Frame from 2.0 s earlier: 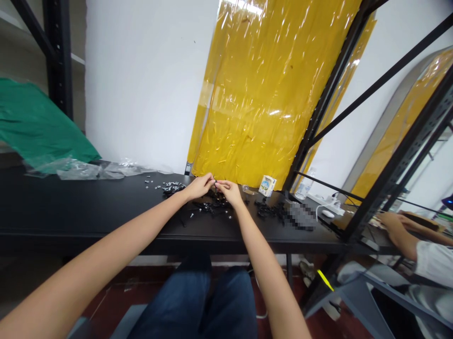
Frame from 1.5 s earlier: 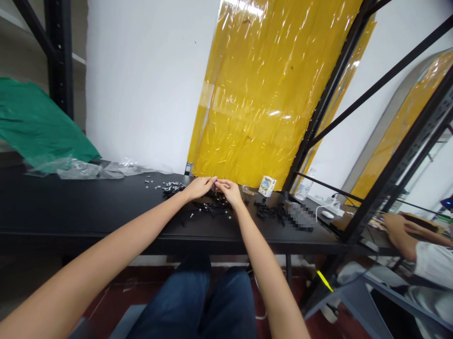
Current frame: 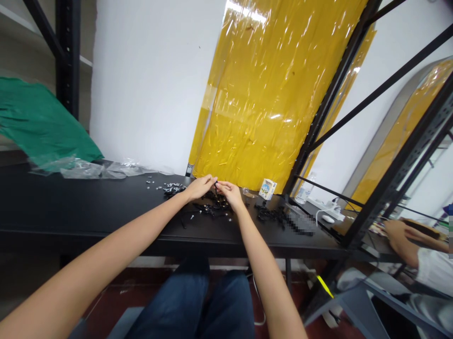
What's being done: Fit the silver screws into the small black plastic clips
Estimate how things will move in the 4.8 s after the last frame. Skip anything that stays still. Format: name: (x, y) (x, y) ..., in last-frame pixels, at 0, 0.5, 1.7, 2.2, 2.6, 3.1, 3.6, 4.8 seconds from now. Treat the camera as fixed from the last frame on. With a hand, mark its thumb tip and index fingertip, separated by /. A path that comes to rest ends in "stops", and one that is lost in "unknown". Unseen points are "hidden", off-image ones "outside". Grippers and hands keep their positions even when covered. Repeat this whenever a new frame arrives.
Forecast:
small black plastic clip: (217, 184) (216, 183) (216, 182) (215, 183) (213, 187) (248, 178) hidden (217, 184)
left hand: (217, 179)/(212, 187) (215, 175)/(209, 192) (199, 164)/(200, 174) (184, 169)/(192, 170) (208, 180)/(218, 187) (185, 172)/(191, 169) (197, 168)/(200, 169) (218, 183)/(216, 181)
right hand: (217, 185)/(217, 183) (216, 185)/(217, 183) (217, 184)/(217, 183) (216, 186)/(216, 184) (214, 189)/(213, 187) (247, 182)/(248, 181) (258, 185)/(252, 182) (216, 187)/(215, 185)

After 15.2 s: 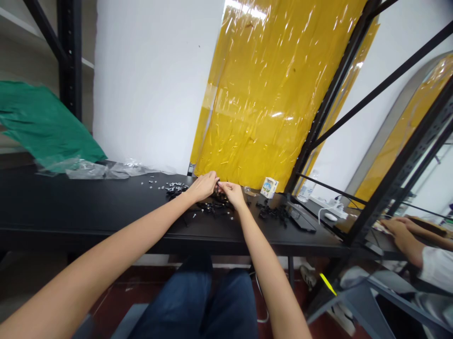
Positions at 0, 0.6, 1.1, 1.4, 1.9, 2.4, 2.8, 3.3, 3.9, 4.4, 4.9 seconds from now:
left hand: (218, 179)/(216, 181) (218, 178)/(216, 181) (218, 176)/(216, 181) (218, 178)/(217, 178) (218, 179)/(218, 179) (217, 177)/(216, 180) (219, 179)/(217, 180) (210, 171)/(210, 175) (212, 181)/(218, 183) (209, 175)/(209, 176) (215, 182)/(217, 181)

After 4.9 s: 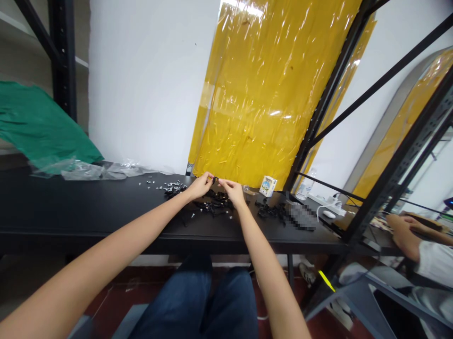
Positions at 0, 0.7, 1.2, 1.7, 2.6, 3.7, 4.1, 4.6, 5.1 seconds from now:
small black plastic clip: (215, 179) (216, 178) (216, 178) (210, 182) (212, 180) (213, 189) stops
right hand: (220, 181)/(217, 182) (221, 180)/(218, 180) (221, 180)/(219, 179) (210, 187)/(207, 186) (215, 184)/(213, 183) (218, 193)/(216, 193) stops

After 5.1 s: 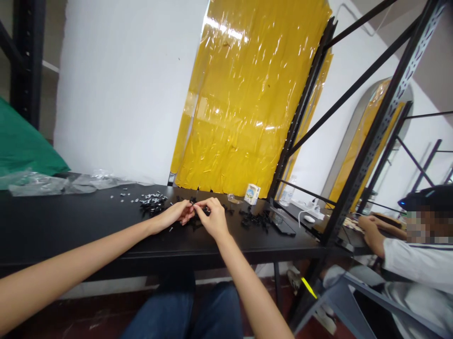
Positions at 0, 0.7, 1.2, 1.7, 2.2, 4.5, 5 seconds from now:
left hand: (193, 202)/(191, 212) (194, 203)/(189, 213) (194, 200)/(189, 213) (194, 201)/(190, 215) (193, 204)/(190, 214) (176, 225)/(178, 223) (174, 225)/(175, 224)

